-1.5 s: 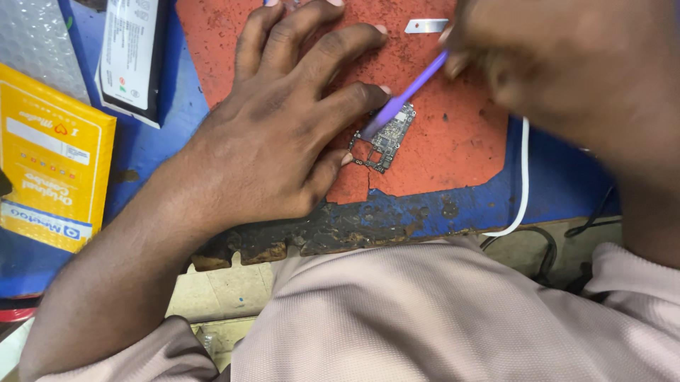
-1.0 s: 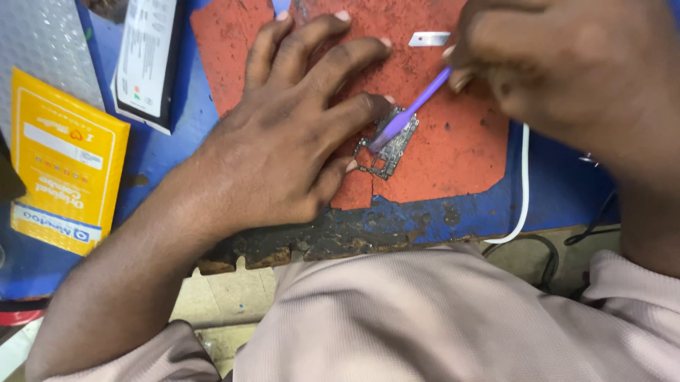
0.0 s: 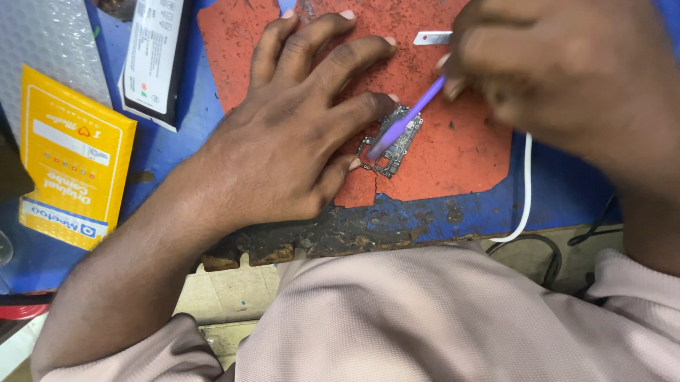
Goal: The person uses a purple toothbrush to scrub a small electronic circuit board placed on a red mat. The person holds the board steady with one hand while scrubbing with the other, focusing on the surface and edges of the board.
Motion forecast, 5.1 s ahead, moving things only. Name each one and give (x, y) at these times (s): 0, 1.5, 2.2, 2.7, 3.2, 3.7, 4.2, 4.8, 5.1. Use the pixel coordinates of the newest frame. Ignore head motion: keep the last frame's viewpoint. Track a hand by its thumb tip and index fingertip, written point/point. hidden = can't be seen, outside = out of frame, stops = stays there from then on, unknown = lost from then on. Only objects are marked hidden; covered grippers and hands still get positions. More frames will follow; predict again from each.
purple toothbrush: (418, 107) (420, 113) (425, 123) (438, 108) (436, 120) (434, 116) (429, 130) (417, 125) (413, 117)
right hand: (477, 62)/(470, 71) (487, 81)/(481, 87) (481, 78)/(477, 88) (487, 79)/(482, 85) (485, 103)/(469, 100) (474, 84)/(470, 85) (482, 93)/(465, 90) (481, 78)/(470, 81) (481, 72)/(466, 78)

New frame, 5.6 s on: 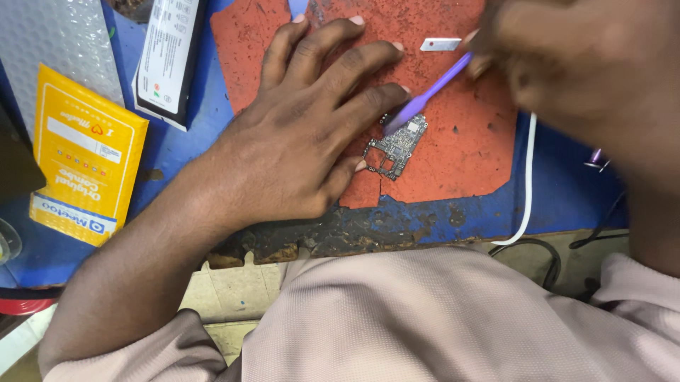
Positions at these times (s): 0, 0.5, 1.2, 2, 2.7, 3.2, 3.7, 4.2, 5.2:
purple toothbrush: (439, 85) (429, 104) (459, 86) (433, 128) (433, 131) (457, 91) (420, 118) (433, 99) (424, 124)
left hand: (353, 167)/(400, 99) (353, 168)/(398, 107) (355, 166)/(397, 110) (354, 170)/(396, 113) (357, 168)/(402, 112) (355, 165)/(401, 112) (355, 166)/(403, 113) (352, 169)/(397, 116) (352, 170)/(395, 119)
right hand: (481, 86)/(472, 84) (483, 82)/(469, 84) (507, 55)/(480, 65) (502, 91)/(483, 88) (499, 101)/(486, 92) (510, 65)/(485, 79) (477, 81)/(473, 86) (488, 73)/(474, 75) (496, 96)/(475, 91)

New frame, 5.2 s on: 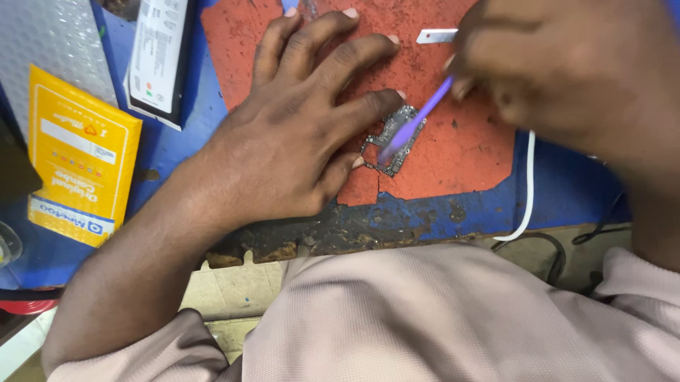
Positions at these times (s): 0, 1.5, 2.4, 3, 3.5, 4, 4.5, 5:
purple toothbrush: (426, 109) (455, 87) (423, 120) (421, 91) (438, 80) (420, 99) (447, 69) (417, 108)
right hand: (503, 77)/(480, 73) (495, 62)/(479, 65) (494, 79)/(484, 75) (498, 44)/(479, 51) (486, 60)/(469, 57) (491, 54)/(471, 55) (501, 38)/(486, 43) (496, 65)/(481, 66)

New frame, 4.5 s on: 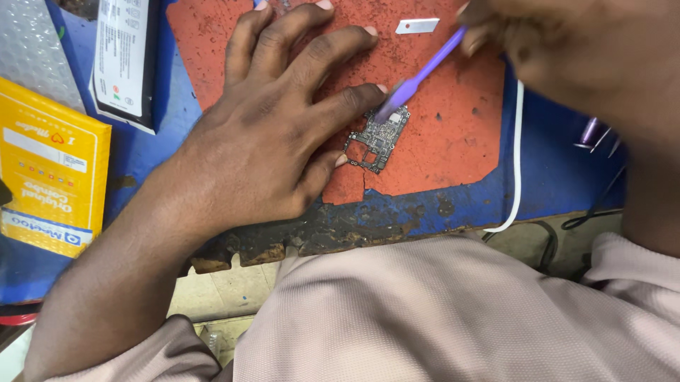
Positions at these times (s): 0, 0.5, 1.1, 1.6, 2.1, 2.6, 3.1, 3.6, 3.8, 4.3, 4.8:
purple toothbrush: (429, 67) (400, 107) (405, 102) (434, 69) (401, 109) (426, 70) (411, 93) (418, 81) (432, 67) (405, 110) (445, 62)
right hand: (482, 34)/(466, 39) (478, 61)/(462, 64) (477, 65)/(463, 62) (483, 38)/(460, 33) (471, 65)/(460, 65) (471, 85)/(458, 72) (481, 50)/(461, 53) (475, 39)/(465, 46) (491, 59)/(459, 56) (475, 72)/(458, 65) (485, 36)/(484, 42)

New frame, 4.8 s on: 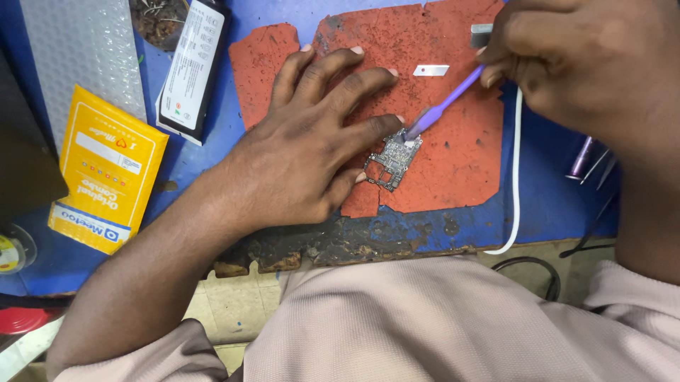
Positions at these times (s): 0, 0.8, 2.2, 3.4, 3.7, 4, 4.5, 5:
purple toothbrush: (453, 97) (429, 134) (430, 116) (422, 124) (420, 127) (417, 131) (435, 105) (431, 114)
right hand: (485, 78)/(484, 82) (494, 109)/(476, 99) (473, 100)/(469, 93) (478, 104)/(472, 100) (473, 104)/(469, 98) (480, 98)/(469, 98) (479, 81)/(478, 85) (479, 102)/(472, 98)

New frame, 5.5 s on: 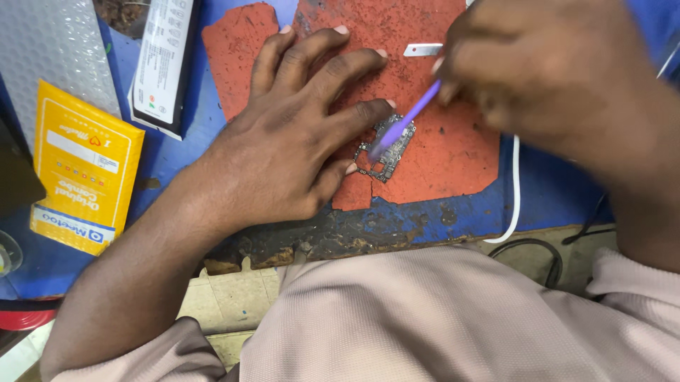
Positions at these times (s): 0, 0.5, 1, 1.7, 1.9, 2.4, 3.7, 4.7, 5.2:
purple toothbrush: (416, 108) (438, 89) (415, 133) (415, 140) (427, 122) (422, 131) (404, 115) (421, 100) (401, 130)
right hand: (480, 70)/(468, 74) (475, 70)/(456, 75) (479, 103)/(467, 95) (474, 105)/(454, 97) (475, 91)/(458, 92) (479, 99)/(466, 99) (460, 85)/(435, 87) (460, 93)/(443, 92) (463, 101)/(439, 94)

